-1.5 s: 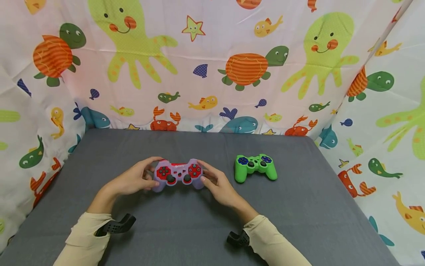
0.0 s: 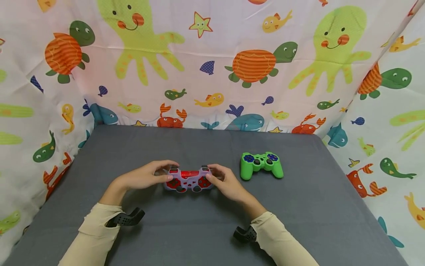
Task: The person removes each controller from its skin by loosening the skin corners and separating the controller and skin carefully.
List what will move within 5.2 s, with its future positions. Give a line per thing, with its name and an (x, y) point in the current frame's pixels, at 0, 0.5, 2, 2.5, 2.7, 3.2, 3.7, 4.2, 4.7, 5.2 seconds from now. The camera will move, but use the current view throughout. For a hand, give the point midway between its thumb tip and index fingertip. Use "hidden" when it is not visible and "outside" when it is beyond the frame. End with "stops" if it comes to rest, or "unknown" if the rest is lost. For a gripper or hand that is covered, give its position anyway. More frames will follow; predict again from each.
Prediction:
red game controller: (189, 177) (189, 182) (188, 187) (187, 187) (187, 187) (192, 182) (189, 178) stops
purple silicone controller skin: (189, 182) (189, 187) (188, 192) (187, 192) (187, 192) (192, 187) (189, 183) stops
left hand: (179, 171) (183, 177) (180, 183) (178, 182) (178, 179) (176, 179) (171, 175) (173, 177) (176, 174) (176, 174)
right hand: (206, 171) (203, 177) (202, 186) (203, 187) (203, 185) (206, 178) (207, 176) (205, 178) (205, 179) (204, 171)

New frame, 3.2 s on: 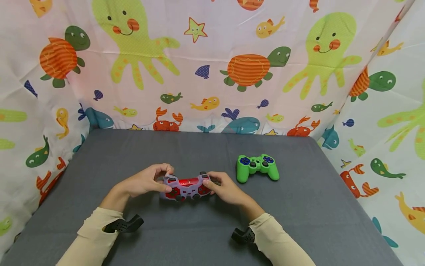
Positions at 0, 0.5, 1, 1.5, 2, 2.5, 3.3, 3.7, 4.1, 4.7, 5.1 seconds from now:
purple silicone controller skin: (188, 190) (185, 186) (184, 187) (185, 188) (185, 187) (185, 188) (185, 191) (185, 193) (185, 193) (184, 198) (184, 198)
left hand: (172, 182) (167, 178) (170, 180) (172, 177) (172, 177) (173, 178) (173, 181) (173, 184) (172, 184) (173, 191) (172, 191)
right hand: (203, 181) (203, 179) (202, 181) (201, 182) (200, 174) (197, 173) (195, 177) (195, 180) (197, 181) (201, 188) (200, 187)

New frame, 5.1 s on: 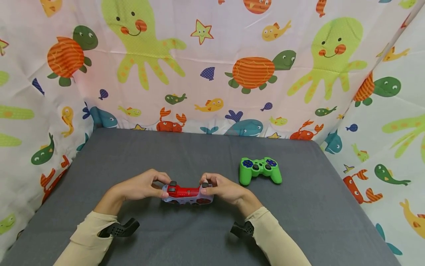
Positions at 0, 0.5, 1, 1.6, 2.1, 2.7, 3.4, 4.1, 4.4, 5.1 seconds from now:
red game controller: (187, 193) (187, 190) (187, 189) (187, 188) (187, 186) (189, 181) (188, 180) (188, 177) (188, 176) (190, 173)
purple silicone controller skin: (187, 199) (187, 196) (187, 195) (187, 193) (188, 190) (189, 186) (189, 186) (188, 182) (188, 181) (190, 176)
left hand: (175, 192) (175, 189) (176, 187) (176, 185) (176, 182) (175, 176) (176, 175) (175, 171) stops
right hand: (203, 188) (204, 183) (205, 182) (205, 180) (207, 183) (211, 179) (212, 179) (211, 175) stops

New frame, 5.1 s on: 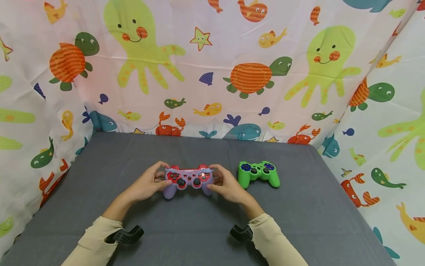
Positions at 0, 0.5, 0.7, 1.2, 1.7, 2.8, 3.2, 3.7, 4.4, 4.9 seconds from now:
purple silicone controller skin: (189, 180) (188, 186) stops
left hand: (174, 174) (175, 176) (175, 179) (176, 181) (175, 184) stops
right hand: (209, 176) (207, 181) (206, 182) (206, 184) (207, 185) stops

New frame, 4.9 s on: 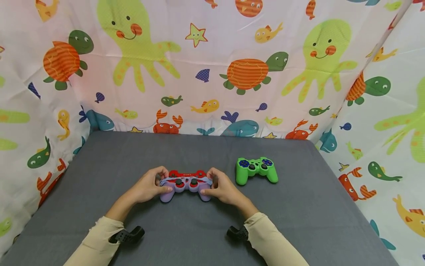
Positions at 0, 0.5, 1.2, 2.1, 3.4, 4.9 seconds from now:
left hand: (173, 183) (179, 181) (180, 183) (180, 177) (181, 181) (178, 184)
right hand: (206, 184) (206, 183) (206, 184) (205, 184) (206, 182) (199, 180)

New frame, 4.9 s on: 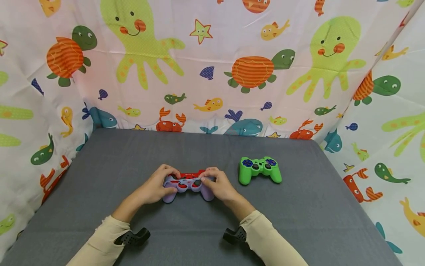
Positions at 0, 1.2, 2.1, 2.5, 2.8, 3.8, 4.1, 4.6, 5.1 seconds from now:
red game controller: (189, 179) (190, 179) (191, 172) stops
right hand: (202, 179) (208, 179) (213, 181) (212, 181) (213, 180) (213, 180) (214, 182) stops

